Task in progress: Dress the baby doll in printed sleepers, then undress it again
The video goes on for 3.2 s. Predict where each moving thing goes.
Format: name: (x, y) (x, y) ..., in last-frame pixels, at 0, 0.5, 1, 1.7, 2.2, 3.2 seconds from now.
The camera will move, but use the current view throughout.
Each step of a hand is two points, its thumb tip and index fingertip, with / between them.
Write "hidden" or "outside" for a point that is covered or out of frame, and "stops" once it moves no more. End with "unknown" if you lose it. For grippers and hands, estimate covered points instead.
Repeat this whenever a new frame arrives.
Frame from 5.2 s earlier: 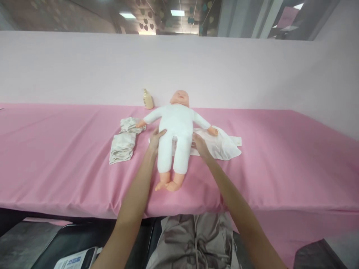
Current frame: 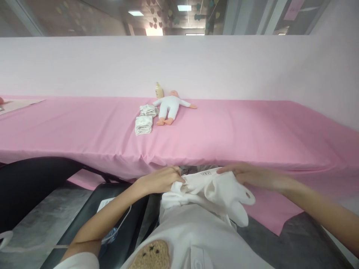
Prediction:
white baby garment with orange print: (208, 191) (209, 188) (204, 196) (199, 184) (194, 173) (185, 181)
left hand: (181, 183)/(186, 188) (171, 186)/(172, 193) unknown

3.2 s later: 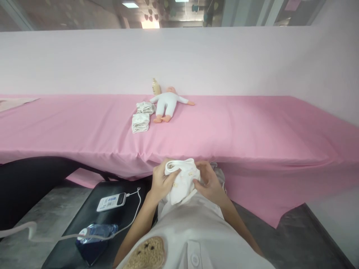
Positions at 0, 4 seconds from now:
white baby garment with orange print: (182, 178) (138, 119)
left hand: (177, 168)/(176, 168) (150, 128)/(144, 118)
right hand: (193, 181)/(193, 168) (189, 180)/(189, 183)

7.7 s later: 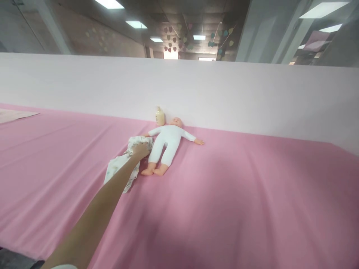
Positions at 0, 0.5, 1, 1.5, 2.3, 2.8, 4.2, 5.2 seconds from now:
stack of green-dotted baby clothes: (140, 145) (135, 119) (241, 254) (273, 251) (287, 262) stops
white baby top with green print: hidden hidden hidden hidden (238, 186) (200, 154) (187, 162) (213, 199)
left hand: (153, 149)/(149, 142) (126, 117)/(121, 112) outside outside (235, 197)/(233, 173) (174, 135)/(176, 132) (177, 142)/(170, 139) (177, 177)/(181, 167)

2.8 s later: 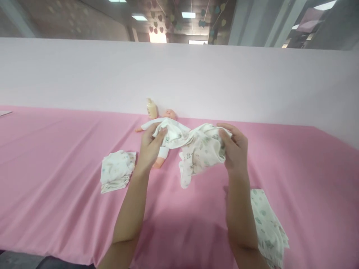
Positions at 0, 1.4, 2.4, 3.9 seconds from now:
white baby top with green print: (194, 146) (189, 156) (208, 186) (199, 162)
left hand: (166, 128)/(168, 125) (170, 136)/(163, 133) (172, 170)/(176, 160) (162, 136)/(164, 136)
right hand: (220, 130)/(216, 127) (212, 141)/(206, 135) (265, 152)/(278, 158) (241, 146)/(245, 148)

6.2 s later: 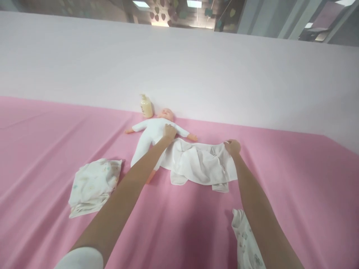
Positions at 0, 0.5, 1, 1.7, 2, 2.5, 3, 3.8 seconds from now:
baby doll with white body: (156, 133) (158, 135) (154, 123) (209, 173) (208, 171) (206, 163) (203, 162) (206, 162)
white baby top with green print: (201, 163) (176, 167) (176, 167) (176, 167) (176, 167) (176, 167) (172, 158) (173, 158)
right hand: (226, 142)/(225, 143) (178, 134)/(175, 135) unknown

